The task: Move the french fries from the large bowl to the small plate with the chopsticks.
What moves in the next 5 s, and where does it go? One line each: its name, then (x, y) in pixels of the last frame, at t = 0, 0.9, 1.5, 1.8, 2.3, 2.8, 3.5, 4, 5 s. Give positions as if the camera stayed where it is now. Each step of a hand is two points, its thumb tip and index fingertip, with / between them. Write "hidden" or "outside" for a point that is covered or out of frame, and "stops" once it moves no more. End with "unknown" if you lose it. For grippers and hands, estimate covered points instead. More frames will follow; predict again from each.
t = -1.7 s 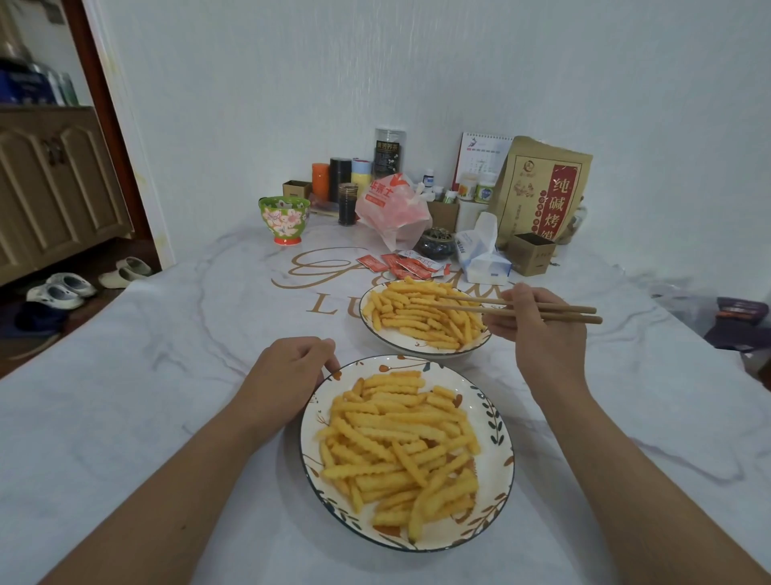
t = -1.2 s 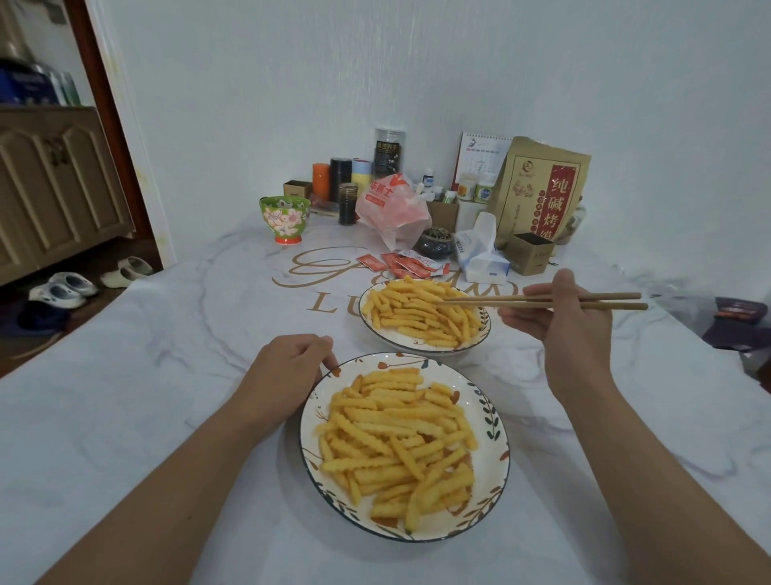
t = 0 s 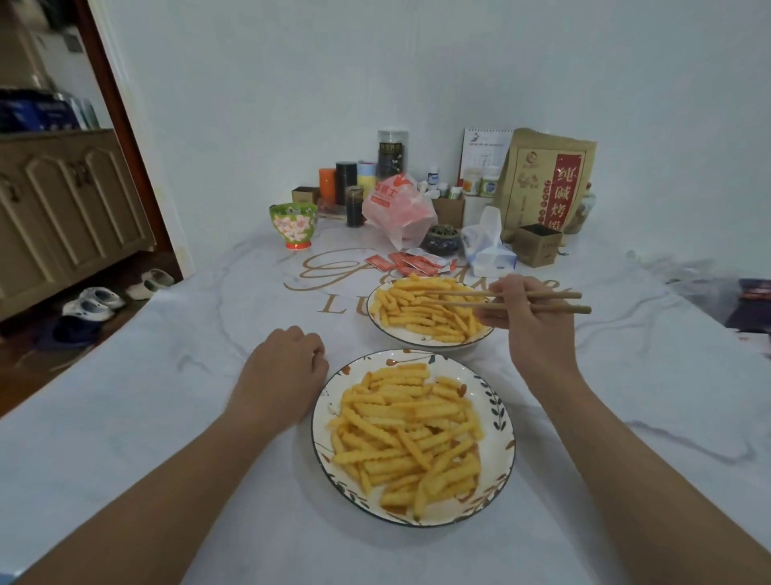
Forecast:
pair of wooden chopsticks: (506, 302) (480, 277) (565, 308) (563, 303) (532, 312) (555, 310) (549, 306) (532, 322) (488, 283)
large leaf-patterned plate of fries: (413, 437) (413, 437) (413, 437) (413, 437) (411, 434) (356, 410) (365, 424) stops
left hand: (314, 353)/(314, 362) (308, 350)/(305, 363) (303, 349)/(316, 347) (340, 353)/(366, 358) (317, 393)/(350, 365) (271, 378)/(302, 354) (293, 339)/(323, 349) (273, 329)/(321, 348) (272, 330)/(321, 353)
right hand: (510, 275)/(492, 290) (489, 245)/(465, 271) (584, 271)/(556, 300) (576, 269)/(547, 288) (542, 283)/(517, 303) (577, 276)/(537, 301) (571, 273)/(534, 298) (557, 272)/(528, 310) (503, 251)/(485, 273)

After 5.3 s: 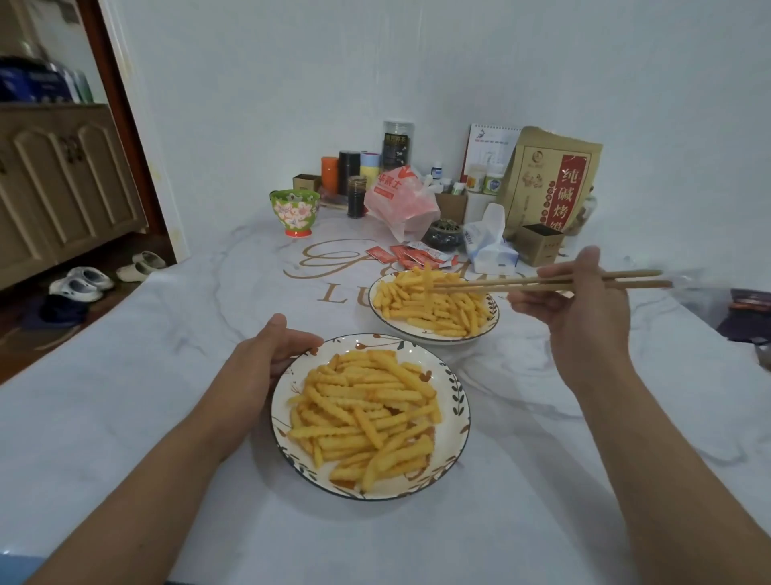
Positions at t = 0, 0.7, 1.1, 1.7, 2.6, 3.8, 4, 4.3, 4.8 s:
pair of wooden chopsticks: (549, 283) (544, 286) (492, 276) (530, 267) (558, 298) (528, 299) (542, 299) (528, 309) (464, 309)
long straight french fry: hidden hidden hidden (420, 258) (403, 393) stops
right hand: (587, 245)/(541, 275) (569, 251)/(541, 278) (501, 249)/(481, 264) (568, 233)/(523, 260) (585, 270)/(553, 288) (552, 266)/(519, 291) (582, 259)/(544, 290) (560, 259)/(530, 296) (465, 286)/(447, 299)

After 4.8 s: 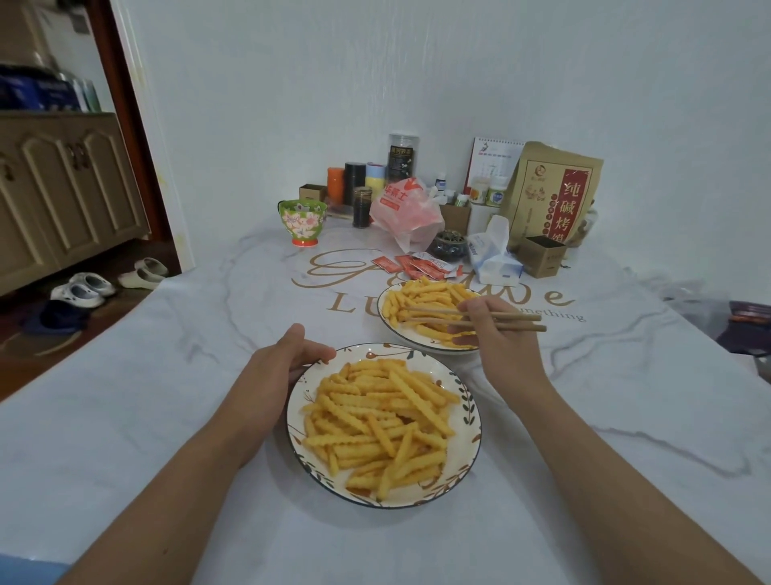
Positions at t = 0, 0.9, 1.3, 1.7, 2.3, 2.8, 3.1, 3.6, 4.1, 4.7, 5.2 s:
pair of wooden chopsticks: (475, 320) (522, 305) (548, 310) (543, 312) (540, 311) (530, 308) (555, 312) (528, 320) (539, 320) stops
long thick curved french fry: hidden hidden hidden hidden (435, 330) (423, 422) stops
right hand: (476, 297)/(458, 309) (558, 276)/(523, 299) (567, 273)/(541, 298) (558, 278)/(530, 302) (577, 275)/(544, 301) (565, 271)/(540, 297) (574, 277)/(541, 301) (533, 287)/(516, 308) (561, 286)/(529, 311) (552, 284)/(524, 310) (558, 289)/(530, 313)

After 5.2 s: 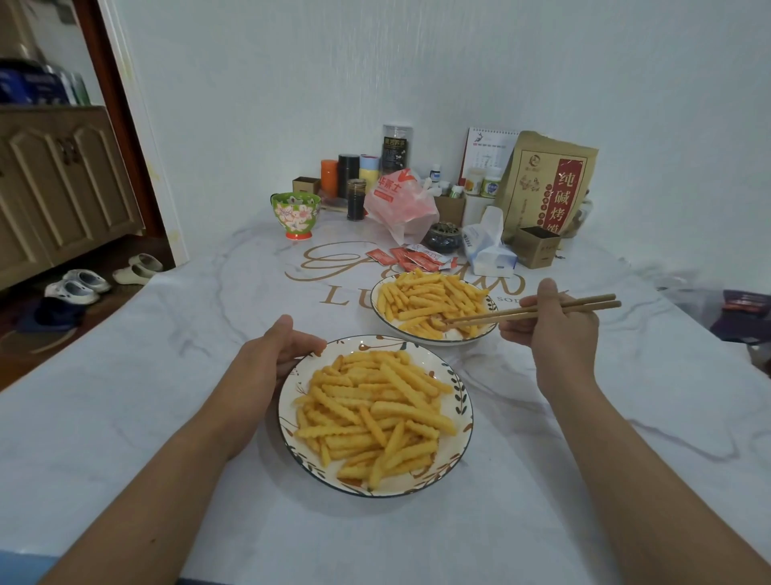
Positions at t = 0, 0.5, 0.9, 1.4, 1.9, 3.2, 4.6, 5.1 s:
pair of wooden chopsticks: (532, 311) (462, 350) (526, 300) (515, 308) (534, 302) (536, 307) (535, 308) (496, 345)
short crinkle-cut french fry: hidden (358, 438) (355, 477) stops
thick crinkle-cut french fry: hidden hidden hidden hidden (427, 325) (345, 458) stops
right hand: (550, 279)/(522, 303) (486, 278)/(468, 329) (559, 262)/(529, 288) (527, 274)/(502, 299) (573, 262)/(544, 289) (558, 269)/(525, 296) (560, 271)/(521, 298) (518, 272)/(501, 322)

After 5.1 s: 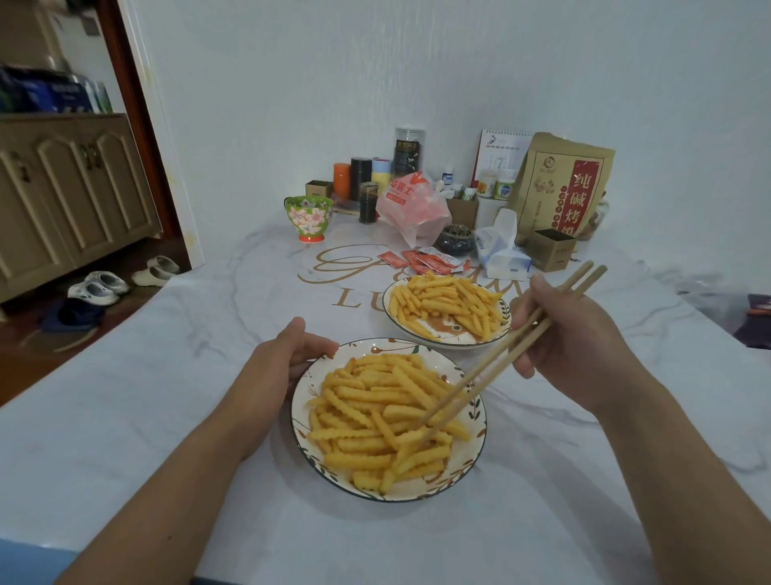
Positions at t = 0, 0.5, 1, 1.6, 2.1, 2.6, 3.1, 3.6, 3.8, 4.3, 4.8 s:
pair of wooden chopsticks: (511, 350) (544, 298) (515, 319) (557, 311) (476, 345) (524, 314) (533, 316) (532, 303) (544, 304) (527, 319) (588, 299)
slender golden french fry: hidden hidden hidden (455, 312) (374, 414) (349, 429) stops
right hand: (533, 275)/(516, 326) (573, 264)/(539, 288) (519, 288)/(498, 311) (604, 278)/(561, 301) (493, 285)/(477, 327) (538, 281)/(514, 304) (556, 280)/(531, 306) (560, 264)/(529, 291) (578, 264)/(539, 292) (550, 269)/(523, 307) (603, 253)/(565, 284)

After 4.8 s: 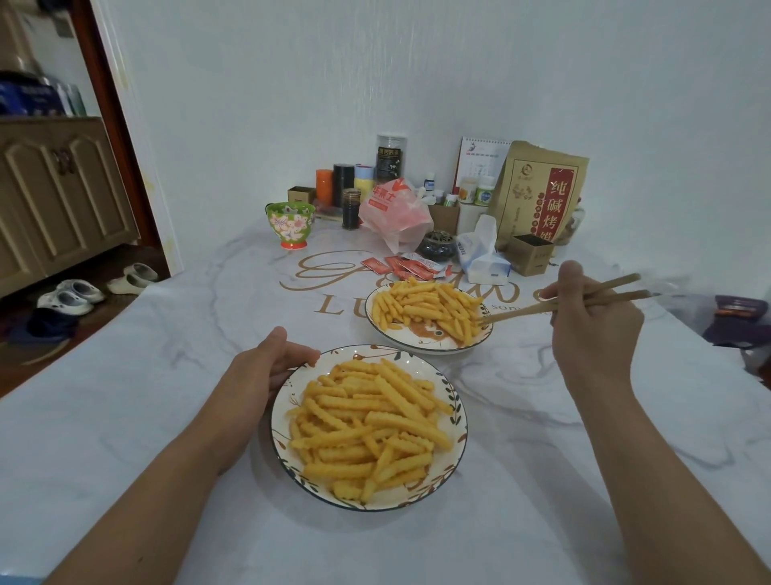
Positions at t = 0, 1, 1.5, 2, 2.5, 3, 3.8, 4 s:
pair of wooden chopsticks: (563, 303) (472, 330) (484, 316) (461, 320) (496, 318) (518, 311) (446, 284) (479, 288)
curved golden french fry: hidden hidden hidden hidden (389, 341) (339, 427) stops
right hand: (575, 259)/(541, 289) (502, 276)/(474, 320) (491, 288)/(472, 309) (460, 301)/(461, 322) (543, 273)/(511, 307) (535, 282)/(507, 304) (449, 253)/(432, 282) (506, 255)/(471, 282)

